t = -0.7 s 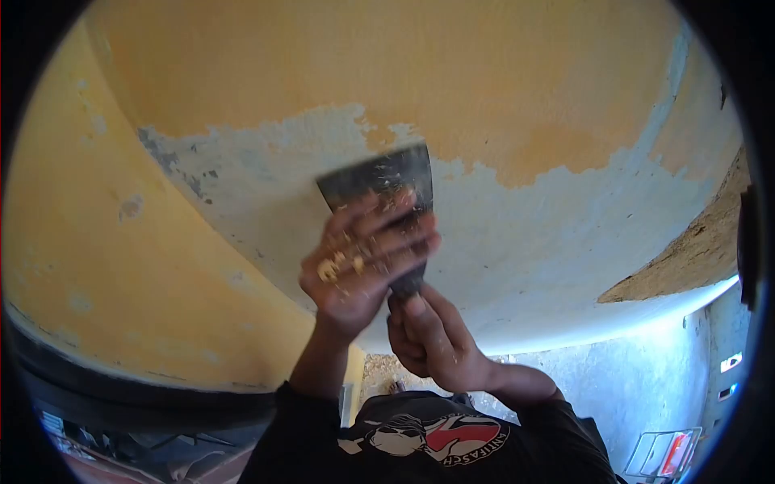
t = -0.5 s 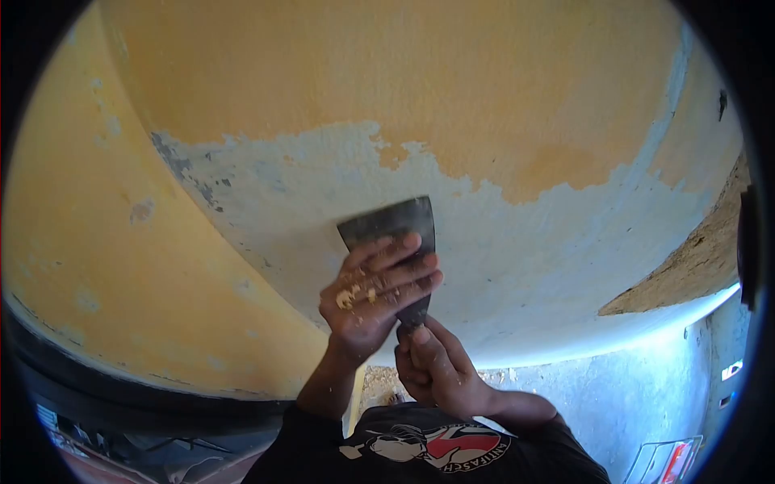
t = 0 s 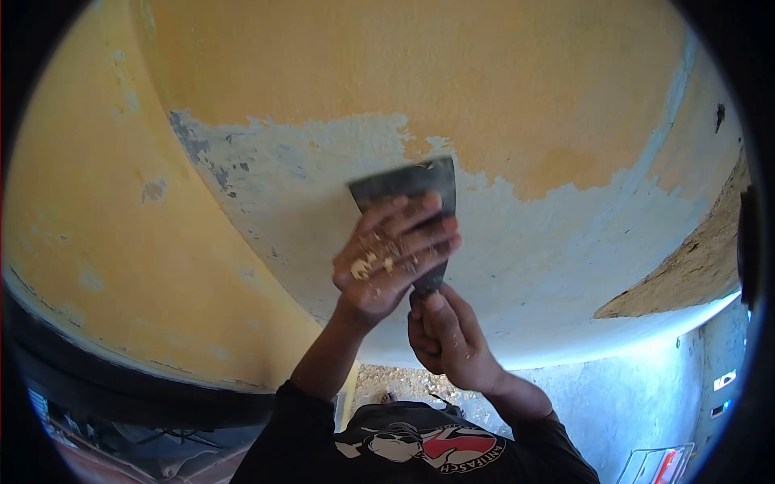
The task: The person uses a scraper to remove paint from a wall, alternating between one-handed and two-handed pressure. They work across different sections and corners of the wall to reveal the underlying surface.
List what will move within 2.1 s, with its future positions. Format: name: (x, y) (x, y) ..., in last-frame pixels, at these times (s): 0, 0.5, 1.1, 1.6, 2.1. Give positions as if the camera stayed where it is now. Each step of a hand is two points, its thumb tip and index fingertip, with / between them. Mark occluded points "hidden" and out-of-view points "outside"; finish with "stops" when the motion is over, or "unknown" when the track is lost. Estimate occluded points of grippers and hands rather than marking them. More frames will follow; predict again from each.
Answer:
wide metal paint scraper: (414, 221) (406, 235) (391, 227) (393, 183) (398, 225)
left hand: (439, 250)/(455, 244) (431, 263)/(450, 250) (418, 259)/(432, 243) (424, 210)/(448, 199) (417, 247)/(442, 241)
right hand: (433, 295)/(415, 316) (423, 309)/(408, 328) (414, 309)/(392, 331) (424, 266)/(395, 299) (425, 295)/(397, 323)

